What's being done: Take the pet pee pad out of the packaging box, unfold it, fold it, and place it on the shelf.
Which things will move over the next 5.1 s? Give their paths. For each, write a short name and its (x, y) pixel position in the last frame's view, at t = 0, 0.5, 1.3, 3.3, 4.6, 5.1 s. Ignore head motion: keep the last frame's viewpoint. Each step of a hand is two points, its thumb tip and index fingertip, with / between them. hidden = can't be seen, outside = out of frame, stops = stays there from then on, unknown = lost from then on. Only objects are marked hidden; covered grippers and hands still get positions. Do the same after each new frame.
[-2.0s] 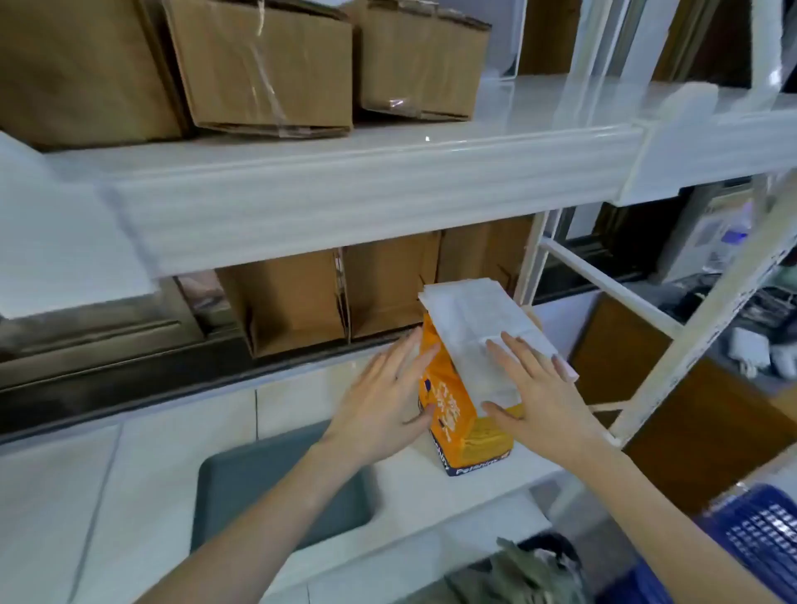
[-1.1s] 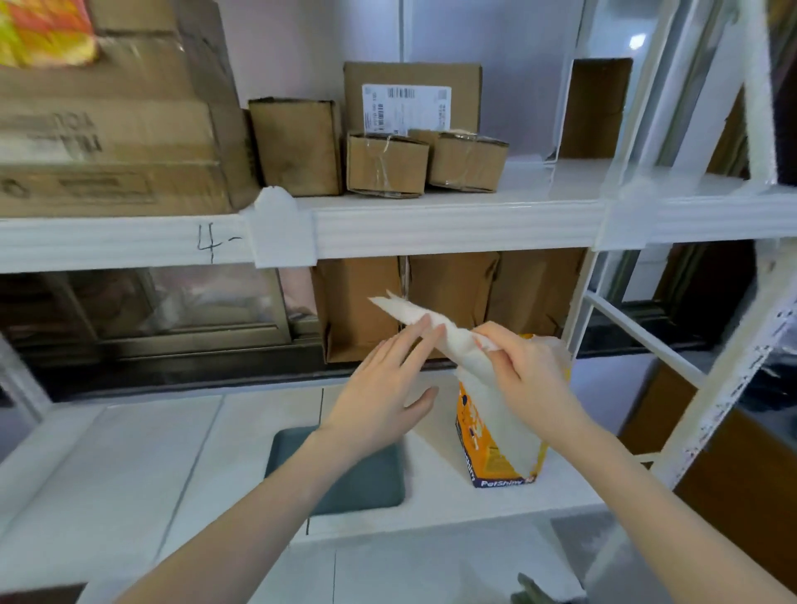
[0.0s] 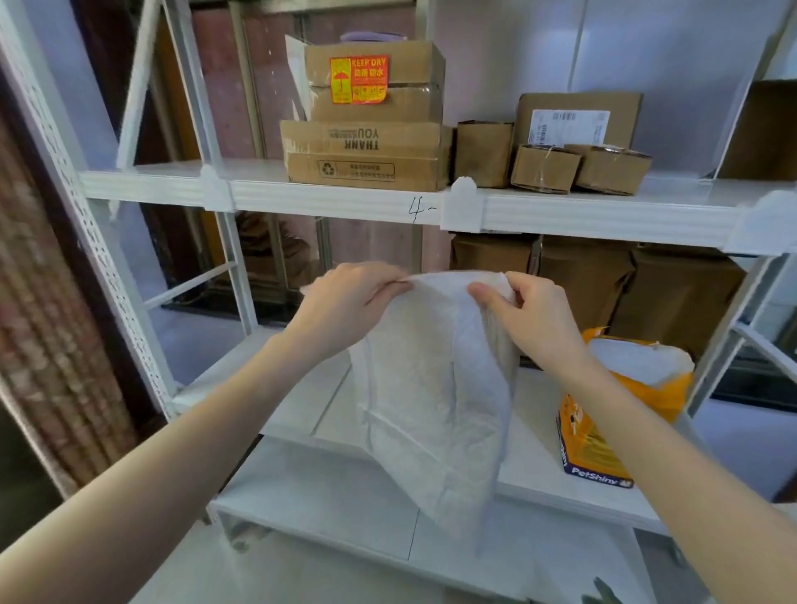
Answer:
gray and white pet pee pad: (436, 392) (365, 424) (455, 404) (443, 428) (463, 432) (484, 419)
left hand: (407, 278)/(402, 290) (417, 270)/(415, 281) (418, 256)/(428, 257) (385, 281)/(384, 292) (486, 294)/(478, 303) (473, 335)/(458, 314)
right hand: (472, 281)/(510, 309) (467, 311)/(471, 271) (462, 309)/(457, 311) (616, 303)/(549, 318) (480, 317)/(501, 336) (481, 316)/(484, 265)

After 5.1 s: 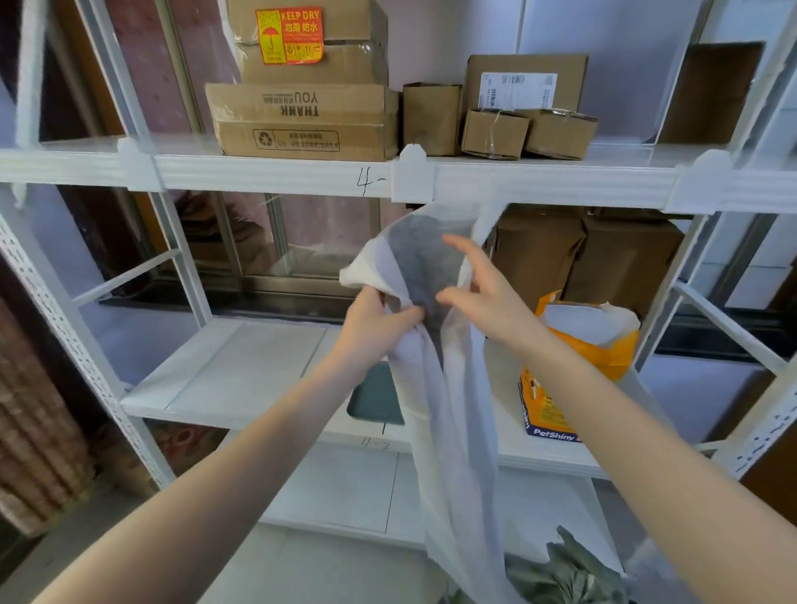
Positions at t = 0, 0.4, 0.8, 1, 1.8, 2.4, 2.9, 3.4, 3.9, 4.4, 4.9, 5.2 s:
gray and white pet pee pad: (442, 392) (430, 400) (423, 412) (432, 445) (436, 432) (425, 411) (426, 383) (423, 370) (349, 375) (370, 396) (424, 418) (456, 430)
left hand: (427, 308)/(412, 287) (412, 274)/(408, 284) (392, 313)/(378, 277) (350, 302)/(353, 271) (330, 355)/(336, 316) (285, 308)/(308, 318) (305, 306)/(304, 300) (296, 289)/(292, 299) (393, 267)/(396, 274) (404, 232)/(404, 238) (415, 322)/(404, 283) (461, 373)/(426, 290)
right hand: (434, 288)/(435, 234) (418, 327)/(406, 301) (450, 326)/(430, 303) (483, 316)/(463, 313) (517, 321)/(505, 310) (543, 318)/(534, 315) (553, 317)/(544, 302) (544, 300)/(547, 307) (440, 329)/(443, 309) (408, 379)/(413, 362) (434, 336)/(429, 325) (426, 331)/(423, 310)

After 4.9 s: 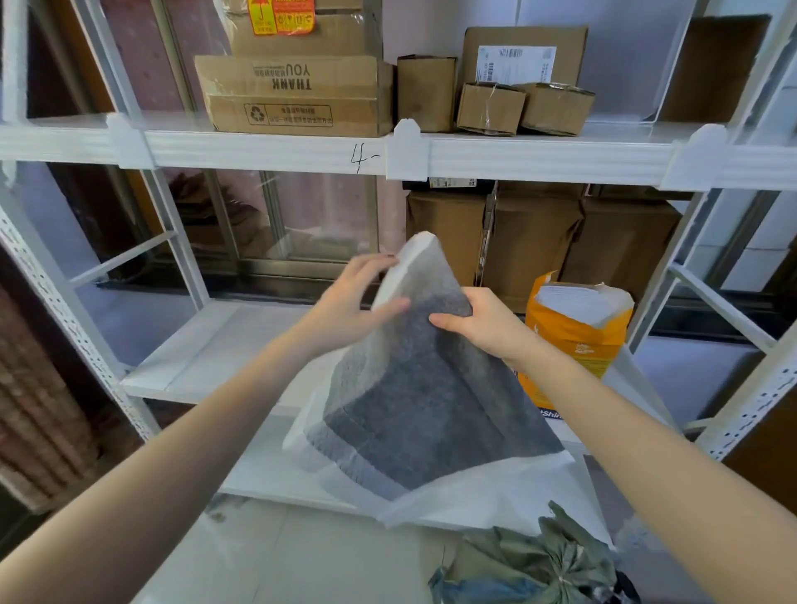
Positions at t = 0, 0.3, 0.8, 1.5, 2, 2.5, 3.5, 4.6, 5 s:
gray and white pet pee pad: (417, 392) (445, 403) (445, 396) (420, 374) (450, 366) (439, 344) (409, 334) (406, 358) (405, 361)
left hand: (408, 298)/(398, 260) (453, 347)/(420, 266) (446, 309)/(435, 314) (401, 285)/(403, 285) (437, 332)/(424, 319) (375, 348)/(362, 326) (370, 343)/(377, 327) (387, 373)/(390, 354) (401, 386)/(399, 363)
right hand: (428, 313)/(422, 302) (419, 307)/(417, 287) (415, 296)/(423, 285) (460, 311)/(484, 316) (482, 284)/(485, 292) (501, 303)/(502, 303) (466, 352)/(459, 341) (446, 389)/(448, 370) (418, 389)/(426, 368)

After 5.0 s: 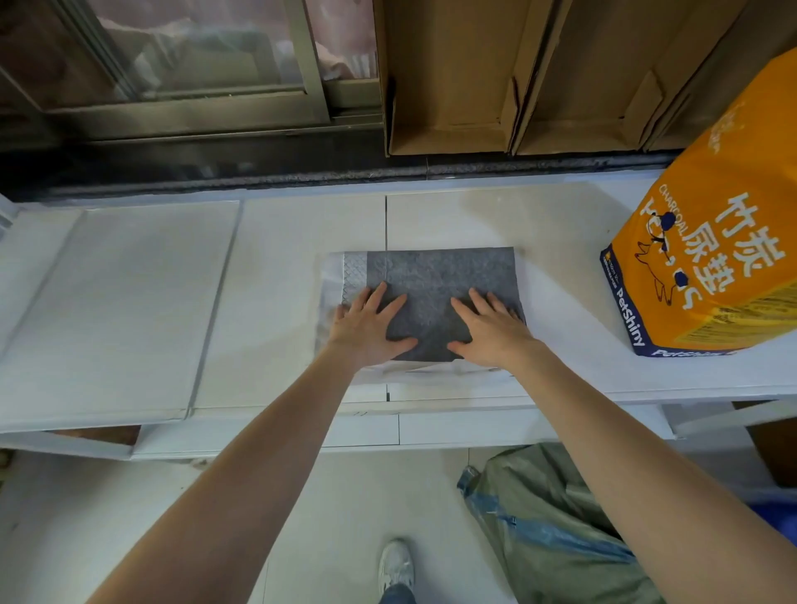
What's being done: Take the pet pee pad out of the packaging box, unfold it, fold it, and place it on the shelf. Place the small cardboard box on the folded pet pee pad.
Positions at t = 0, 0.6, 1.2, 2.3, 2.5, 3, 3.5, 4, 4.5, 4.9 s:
gray and white pet pee pad: (426, 311) (442, 340) stops
left hand: (415, 339)/(403, 292) (450, 325)/(428, 221) unknown
right hand: (448, 341)/(454, 294) (499, 316)/(515, 207) unknown

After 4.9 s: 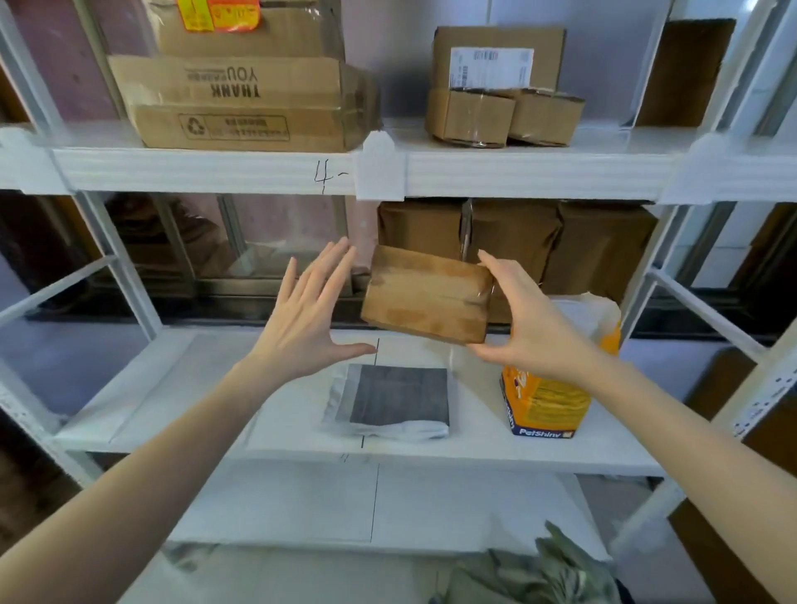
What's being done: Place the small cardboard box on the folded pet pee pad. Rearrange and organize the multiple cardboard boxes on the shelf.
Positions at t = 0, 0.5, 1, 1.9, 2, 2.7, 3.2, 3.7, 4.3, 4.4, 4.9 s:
small brown cardboard box: (427, 294) (414, 334) (399, 368) (390, 377) stops
left hand: (376, 347)/(353, 246) (365, 369)/(352, 292) (368, 397)/(365, 339) (387, 390)/(383, 353) (384, 385)/(383, 343) (399, 339)/(400, 269) (398, 226)/(386, 114) (353, 142)/outside (265, 139)/(222, 13) (258, 143)/(225, 26) (237, 130)/(222, 42)
right hand: (463, 343)/(474, 249) (435, 366)/(441, 311) (416, 386)/(421, 347) (412, 376)/(419, 338) (414, 373)/(419, 333) (440, 333)/(436, 270) (467, 217)/(465, 114) (425, 133)/outside (308, 149)/(309, 23) (299, 149)/(296, 27) (283, 136)/(300, 38)

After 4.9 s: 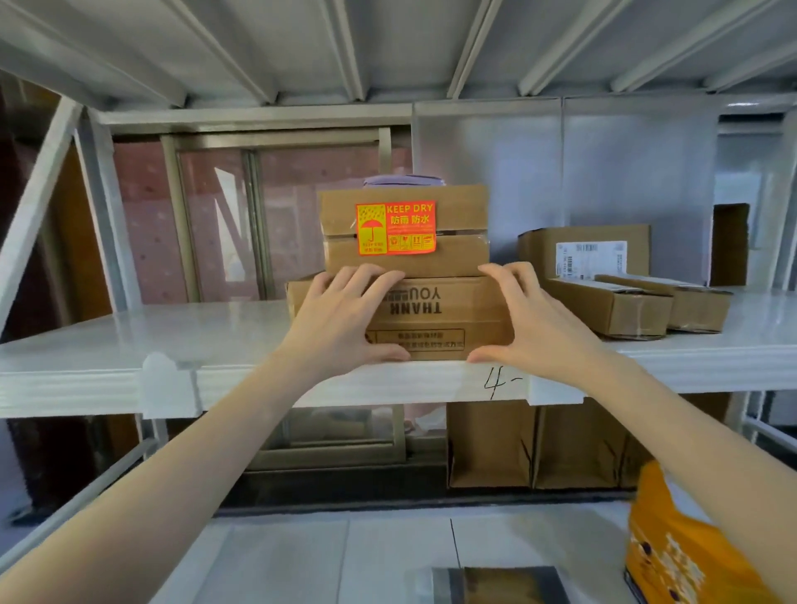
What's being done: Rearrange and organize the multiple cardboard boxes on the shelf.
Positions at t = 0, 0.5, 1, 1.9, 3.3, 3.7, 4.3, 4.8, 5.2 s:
stack of cardboard boxes with KEEP DRY sticker: (403, 274) (412, 277) (410, 272) (330, 276) (175, 277) (178, 278) (167, 274) stops
left hand: (411, 348)/(399, 270) (394, 251)/(317, 163) (367, 309)/(322, 273) (277, 310)/(247, 274) (50, 314)/(47, 271) (54, 315)/(43, 268) (173, 279)/(154, 222) (411, 280)/(386, 218) (587, 288)/(559, 226)
right hand: (462, 352)/(477, 265) (425, 252)/(474, 157) (459, 305)/(491, 250) (351, 303)/(388, 273) (149, 305)/(179, 281) (144, 306)/(176, 280) (239, 287)/(257, 226) (450, 272)/(466, 211) (605, 274)/(621, 216)

